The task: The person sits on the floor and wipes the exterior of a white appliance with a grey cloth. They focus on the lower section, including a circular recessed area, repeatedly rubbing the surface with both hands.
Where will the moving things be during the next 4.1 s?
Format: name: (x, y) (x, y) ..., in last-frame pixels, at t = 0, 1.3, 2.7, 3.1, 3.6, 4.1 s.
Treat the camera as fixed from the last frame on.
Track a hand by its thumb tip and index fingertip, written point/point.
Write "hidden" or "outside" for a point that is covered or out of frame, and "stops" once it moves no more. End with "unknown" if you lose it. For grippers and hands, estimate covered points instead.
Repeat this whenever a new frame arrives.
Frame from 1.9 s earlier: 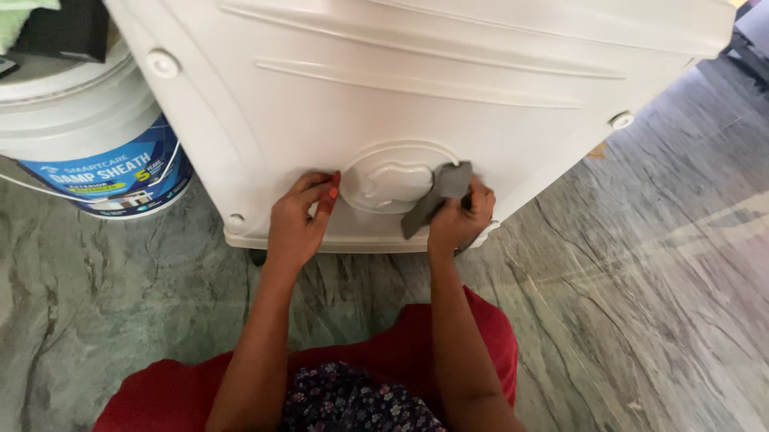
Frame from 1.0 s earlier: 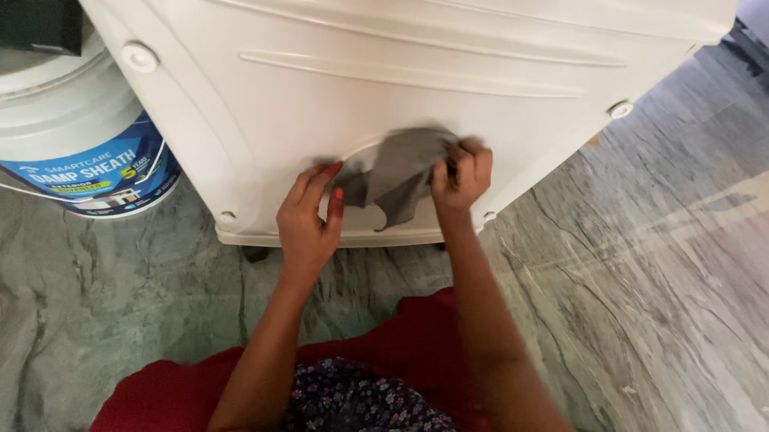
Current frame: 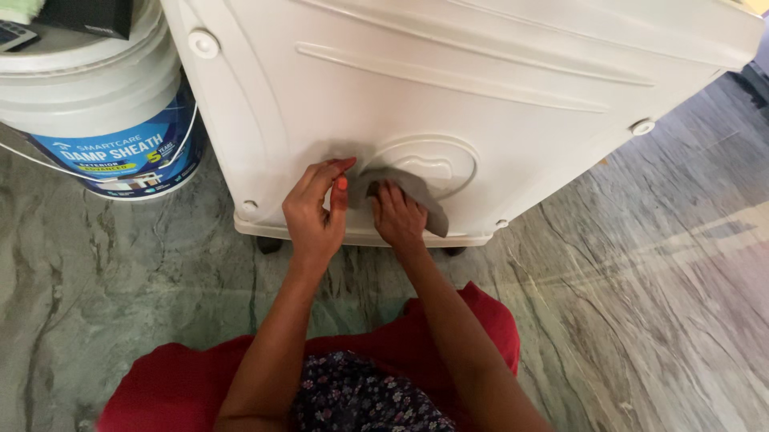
grey cloth: (404, 190) (406, 169) (399, 188) (410, 179) (379, 188) (403, 178)
left hand: (344, 172)/(349, 161) (369, 186)/(357, 152) (367, 187)/(368, 156) (367, 186)/(370, 155) (362, 186)/(364, 154) (368, 186)/(371, 155)
right hand: (376, 197)/(383, 179) (397, 180)/(401, 166) (369, 199)/(396, 173) (383, 187)/(416, 166) (367, 206)/(366, 194) (382, 195)/(388, 184)

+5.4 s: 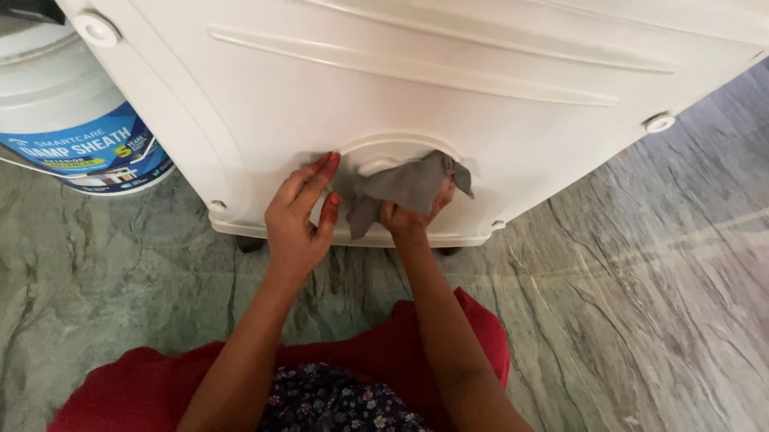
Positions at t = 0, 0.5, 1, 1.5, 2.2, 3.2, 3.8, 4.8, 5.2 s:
grey cloth: (406, 186) (379, 164) (466, 180) (460, 179) (378, 181) (378, 214) (356, 205) (390, 258) (383, 259)
left hand: (332, 191)/(332, 158) (325, 193)/(313, 146) (329, 188)/(323, 153) (333, 185)/(323, 146) (289, 194)/(269, 144) (339, 194)/(326, 156) (323, 191)/(315, 159) (348, 220)/(341, 214) (336, 217)/(338, 220)
right hand: (380, 184)/(404, 167) (355, 191)/(361, 165) (468, 169)/(504, 161) (463, 164)/(492, 156) (355, 213)/(338, 207) (377, 192)/(377, 184) (350, 169)/(329, 163) (413, 218)/(375, 209) (432, 220)/(381, 211)

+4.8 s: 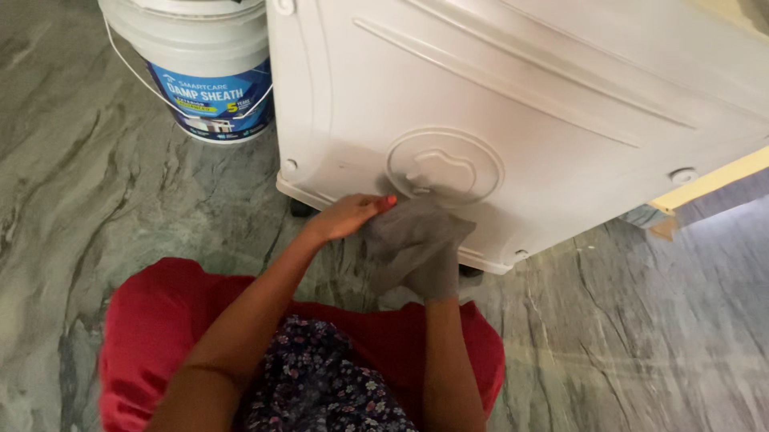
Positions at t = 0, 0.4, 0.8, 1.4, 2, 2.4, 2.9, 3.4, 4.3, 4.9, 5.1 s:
grey cloth: (416, 244) (410, 245) (352, 286) (336, 286) (349, 291) (349, 298) (320, 285) (331, 249) (370, 123) (442, 173) (423, 196)
left hand: (390, 204)/(384, 203) (380, 200)/(380, 206) (372, 209)/(381, 210) (344, 263)/(340, 259) (345, 278)/(342, 273) (351, 279)/(354, 272) (344, 263)/(342, 258) (349, 246)/(354, 250) (374, 161)/(358, 140) (463, 205)/(446, 168) (459, 222)/(431, 195)
right hand: (444, 216)/(413, 204) (459, 224)/(417, 208) (407, 248)/(393, 217) (341, 288)/(347, 273) (361, 280)/(361, 271) (364, 282)/(360, 266) (352, 282)/(355, 275) (312, 294)/(320, 285) (560, 182)/(571, 172) (541, 183)/(573, 173) (536, 184)/(568, 174)

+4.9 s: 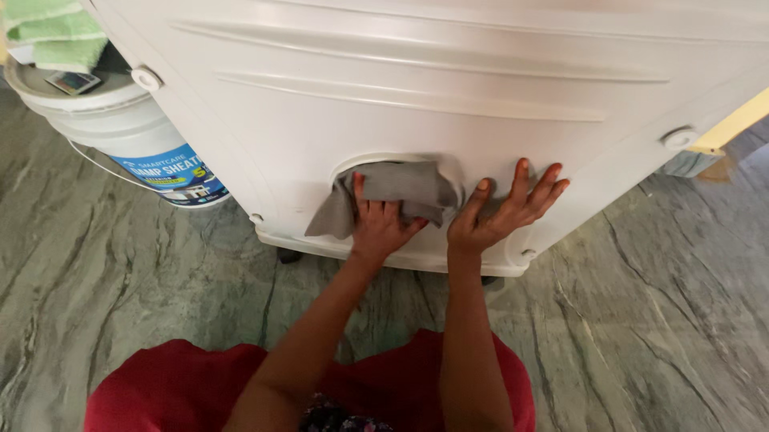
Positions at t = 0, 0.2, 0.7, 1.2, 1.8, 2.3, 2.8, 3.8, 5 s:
grey cloth: (387, 192) (385, 218) (365, 212) (380, 194) (390, 182) (313, 193) (318, 148) (380, 152) (330, 117)
left hand: (430, 217)/(398, 181) (433, 234)/(400, 210) (400, 233)/(380, 215) (417, 198)/(401, 181) (419, 205)/(430, 192) (357, 194)/(353, 179) (385, 162)/(382, 134) (341, 155)/(337, 142) (333, 201)/(324, 178)
right hand: (491, 181)/(523, 161) (484, 184)/(517, 164) (472, 186)/(505, 167) (479, 186)/(503, 166) (481, 188)/(500, 169) (472, 190)/(499, 171) (481, 192)/(502, 178) (435, 185)/(459, 164) (346, 95)/(313, 78)

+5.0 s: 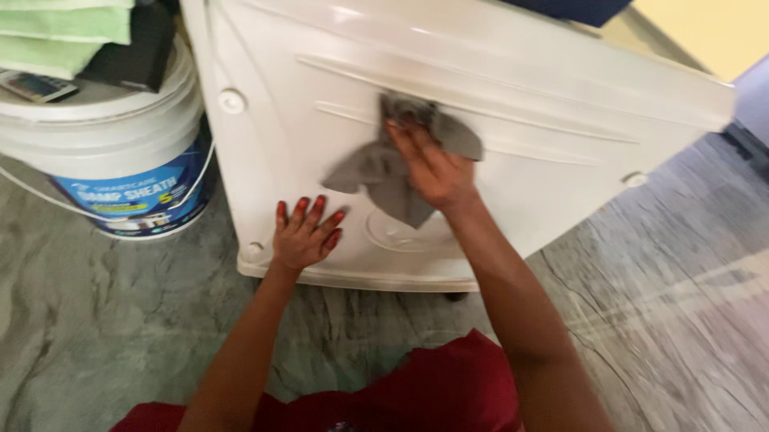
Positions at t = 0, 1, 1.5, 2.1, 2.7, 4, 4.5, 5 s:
grey cloth: (400, 160) (630, 195) (508, 258) (510, 239) (359, 177) (353, 255) (458, 276) (445, 281)
left hand: (339, 230)/(338, 208) (393, 256)/(392, 217) (395, 258)/(393, 222) (391, 259)/(392, 222) (341, 232)/(293, 183) (335, 240)/(304, 200) (335, 239)/(308, 204) (338, 243)/(311, 207)
right hand: (415, 141)/(393, 124) (586, 190)/(648, 173) (468, 249)/(508, 245) (470, 245)/(494, 224) (352, 229)/(348, 207) (358, 287)/(348, 274) (468, 290)/(457, 282) (360, 276)/(348, 261)

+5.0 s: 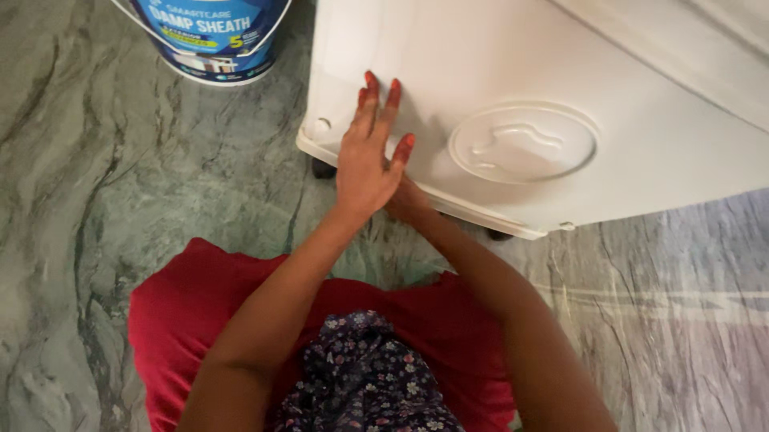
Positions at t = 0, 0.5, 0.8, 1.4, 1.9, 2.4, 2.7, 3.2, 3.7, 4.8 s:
grey cloth: (487, 220) (472, 221) (464, 222) (435, 185) outside (720, 105) (635, 153) (487, 125) (486, 137) (546, 124)
left hand: (410, 139)/(395, 85) (390, 132)/(393, 114) (379, 114)/(383, 98) (383, 102)/(380, 74) (379, 113)/(367, 66) (463, 179)/(464, 128) (464, 184)/(450, 124) (451, 176)/(446, 115) (456, 176)/(454, 121) (455, 180)/(450, 124)
right hand: (402, 189)/(394, 171) (374, 211)/(365, 193) (484, 238)/(472, 227) (444, 207)/(439, 197) (429, 32)/outside (670, 136)/(713, 105) (576, 152)/(622, 137) (462, 152)/(470, 141) (472, 155)/(477, 151) (519, 138)/(533, 131)

